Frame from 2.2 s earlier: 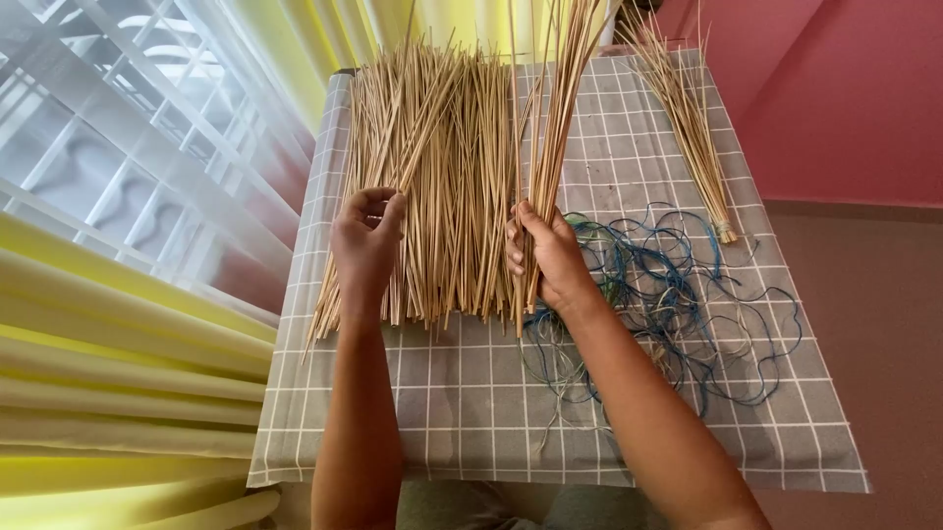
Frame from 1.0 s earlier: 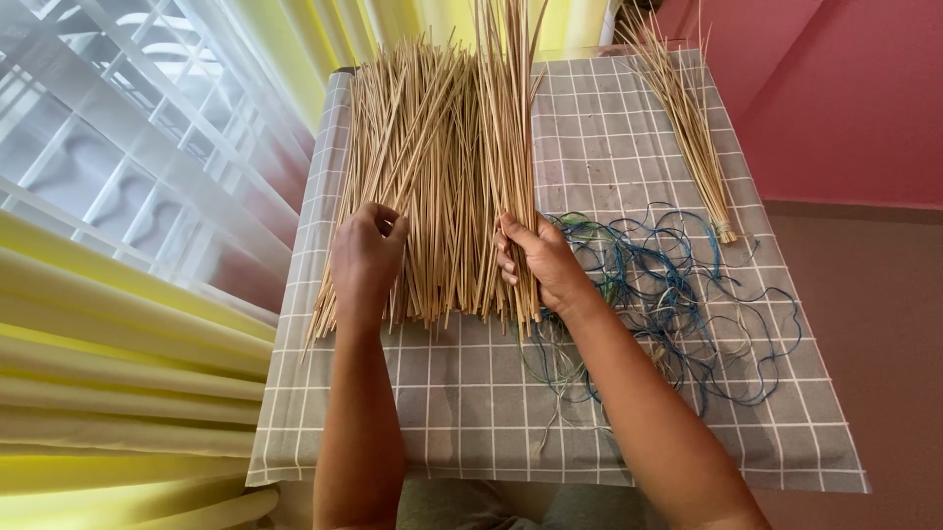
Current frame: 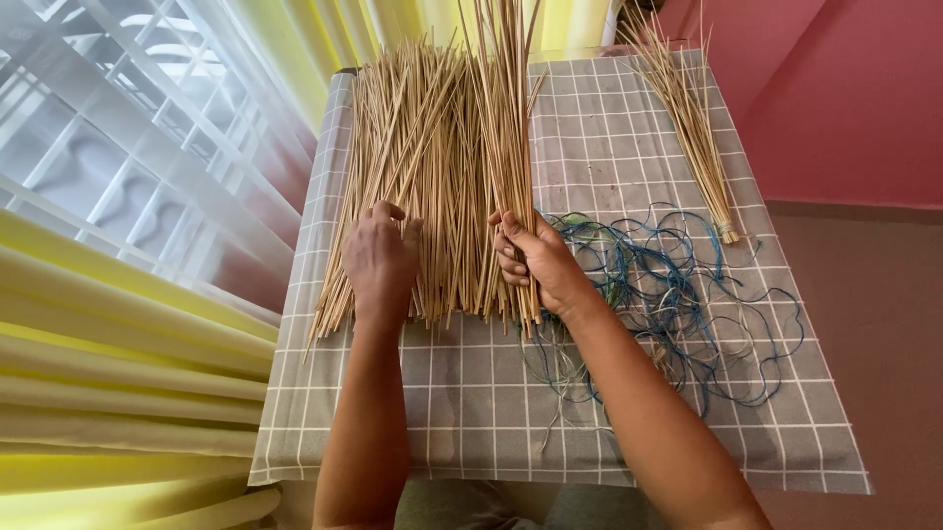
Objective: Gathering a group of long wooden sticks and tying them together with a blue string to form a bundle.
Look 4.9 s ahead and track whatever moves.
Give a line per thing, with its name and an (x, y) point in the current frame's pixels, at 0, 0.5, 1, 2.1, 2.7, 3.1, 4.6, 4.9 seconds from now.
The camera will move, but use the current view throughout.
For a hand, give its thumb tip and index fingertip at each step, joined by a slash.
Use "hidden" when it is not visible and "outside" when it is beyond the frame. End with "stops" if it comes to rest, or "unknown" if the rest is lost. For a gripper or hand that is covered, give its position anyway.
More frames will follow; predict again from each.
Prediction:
bundle of long wooden sticks: (511, 155) (520, 154) (494, 162) (529, 153) (491, 160) (490, 160) (579, 141) (558, 143)
long wooden stick: hidden hidden hidden (436, 167) (463, 175) hidden hidden hidden
left hand: (417, 219)/(401, 223) (434, 200)/(430, 203) (481, 211)/(479, 210) (437, 199)/(436, 195) (475, 206)/(469, 201) (428, 202)/(426, 203) (531, 96)/(523, 97) (569, 47)/(557, 55)
right hand: (507, 211)/(494, 218) (511, 208)/(497, 215) (488, 226)/(488, 228) (517, 205)/(504, 214) (484, 227)/(488, 234) (488, 224)/(487, 231) (544, 195)/(531, 206) (553, 197)/(504, 201)

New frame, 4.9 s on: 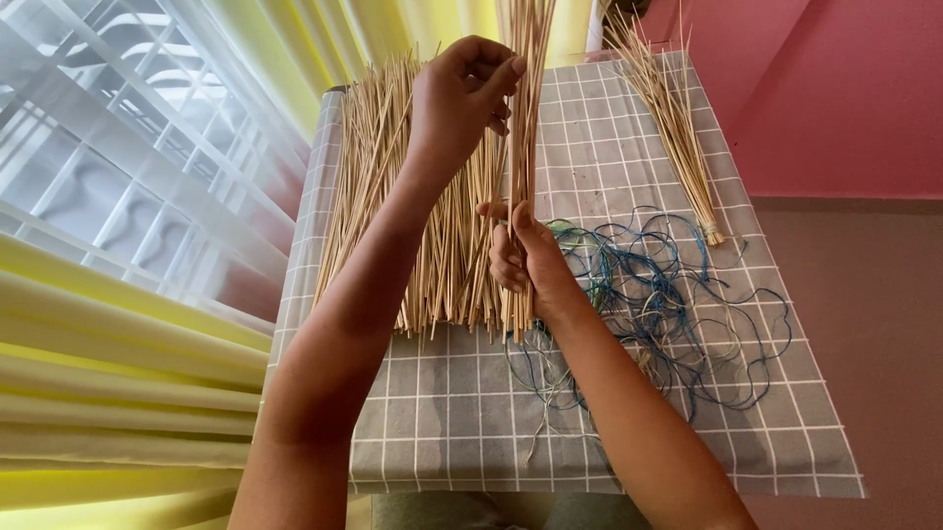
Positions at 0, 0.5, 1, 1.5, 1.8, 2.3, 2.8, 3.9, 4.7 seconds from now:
bundle of long wooden sticks: (525, 155) (511, 157) (501, 160) (506, 161) (514, 161) (537, 161) (522, 164) (521, 164) (511, 164)
long wooden stick: hidden hidden hidden (375, 204) (389, 197) (469, 207) (480, 201) hidden hidden
long wooden stick: hidden hidden hidden hidden hidden hidden hidden (365, 216) (477, 226)
left hand: (524, 63)/(515, 71) (372, 185)/(362, 185) (359, 245)/(350, 245) (367, 251)/(360, 248) (384, 232)/(387, 224) (469, 250)/(464, 238) (473, 251)/(468, 242) (366, 238)/(358, 245) (478, 246)/(475, 251)
right hand: (520, 207)/(477, 213) (493, 219)/(486, 240) (485, 223)/(481, 242) (487, 224)/(481, 241) (492, 220)/(484, 235) (495, 215)/(489, 217) (482, 226)/(480, 226) (492, 220)/(483, 228) (487, 220)/(473, 230)

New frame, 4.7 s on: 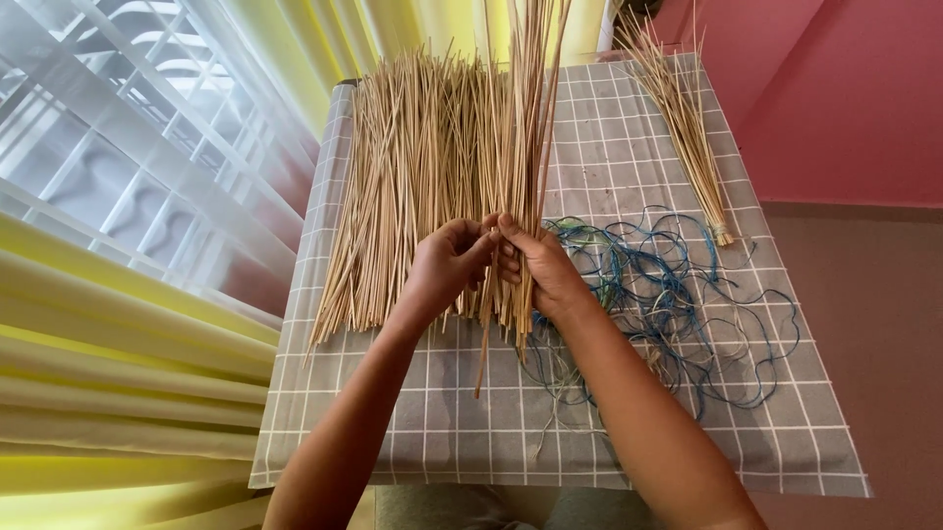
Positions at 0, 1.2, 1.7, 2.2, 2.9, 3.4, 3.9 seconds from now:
bundle of long wooden sticks: (528, 159) (579, 141) (560, 143) (543, 151) (535, 164) stops
left hand: (493, 241)/(489, 246) outside outside (395, 13)/(435, 12) (339, 258)/(340, 250) (367, 205)/(363, 222) (423, 201)/(410, 204)
right hand: (502, 215)/(488, 225) (535, 197)/(523, 211) (568, 198)/(505, 211) (541, 205)/(506, 225) (513, 221)/(505, 241) (516, 219)/(509, 238) (517, 216)/(507, 234)

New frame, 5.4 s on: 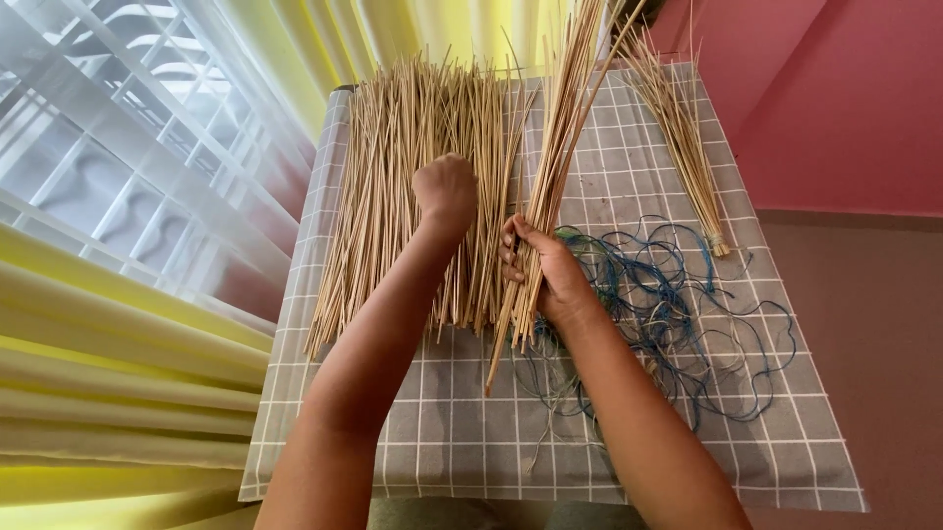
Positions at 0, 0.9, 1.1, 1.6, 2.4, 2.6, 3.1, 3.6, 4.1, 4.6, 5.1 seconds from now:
bundle of long wooden sticks: (554, 165) (558, 168) (557, 166) (553, 170) (518, 175) (540, 175) (544, 174) (517, 178) (542, 173) (544, 170) (515, 178)
left hand: (468, 185)/(451, 190) (450, 173)/(443, 187) (455, 171)/(445, 177) (424, 152)/(416, 154) (474, 148)/(471, 148) (451, 197)/(437, 198) (437, 205)/(428, 213) (473, 182)/(475, 193) (457, 222)/(447, 226) (425, 164)/(432, 171) (475, 198)/(473, 195)
right hand: (517, 215)/(507, 228) (515, 216)/(503, 229) (514, 217)/(503, 229) (513, 219)/(502, 230) (500, 233)/(481, 238) (508, 220)/(497, 234) (515, 220)/(504, 230) (502, 230)/(483, 239) (511, 218)/(500, 234) (511, 219)/(502, 229) (492, 227)/(485, 237)

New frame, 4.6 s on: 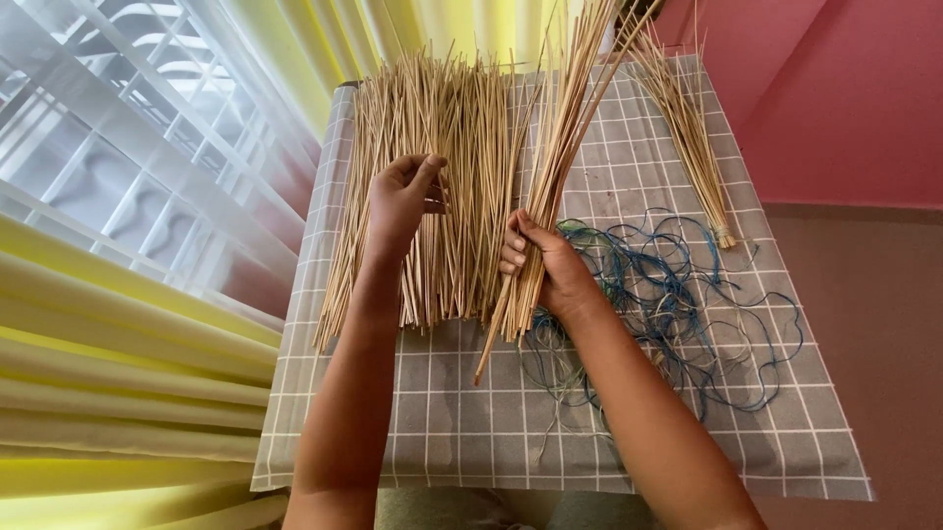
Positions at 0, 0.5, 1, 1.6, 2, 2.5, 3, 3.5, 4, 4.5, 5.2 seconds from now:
bundle of long wooden sticks: (553, 162) (524, 170) (522, 169) (539, 165) (518, 172) (545, 166) (559, 162) (545, 159) (489, 159) (504, 168) (465, 187)
left hand: (433, 157)/(440, 164) (484, 190)/(481, 188) (472, 215)/(451, 226) (455, 191)/(455, 197) (486, 200)/(486, 205) (488, 246)/(467, 253) (491, 227)/(489, 232) (503, 230)/(494, 237) (472, 199)/(466, 196) (428, 186)/(430, 179) (446, 176)/(459, 173)
right hand: (519, 212)/(510, 222) (501, 220)/(493, 230) (499, 222)/(491, 226) (513, 212)/(497, 217) (499, 223)/(501, 239) (514, 214)/(505, 222) (526, 206)/(504, 197) (509, 212)/(504, 220) (462, 230)/(473, 243) (474, 232)/(476, 253) (445, 276)/(450, 300)

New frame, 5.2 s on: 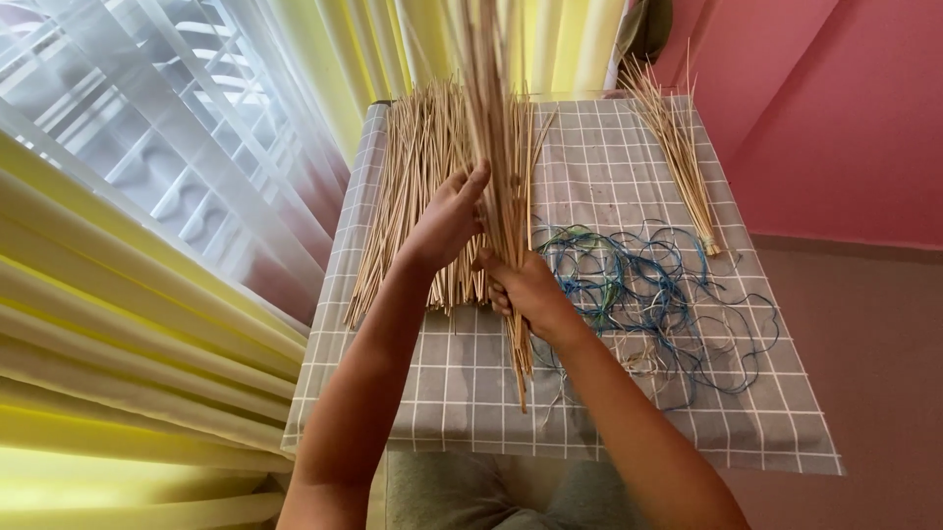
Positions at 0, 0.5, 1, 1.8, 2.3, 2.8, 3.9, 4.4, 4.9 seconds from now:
bundle of long wooden sticks: (501, 177) (478, 176) (508, 204) (491, 201) (480, 201) (491, 202) (486, 206) (492, 214) (345, 234)
left hand: (490, 163)/(493, 169) (537, 213)/(532, 201) (481, 293)/(467, 226) (504, 311)/(475, 177) (530, 261)/(531, 250) (535, 262)/(534, 267) (535, 259)/(521, 290) (533, 283)/(508, 310) (453, 263)/(450, 304)
right hand: (480, 250)/(481, 272) (456, 298)/(465, 311) (466, 295)/(468, 310) (458, 300)/(469, 316) (455, 347)/(472, 306) (477, 345)/(493, 349) (486, 342)/(491, 342) (490, 345)/(494, 344) (486, 357)/(488, 350)

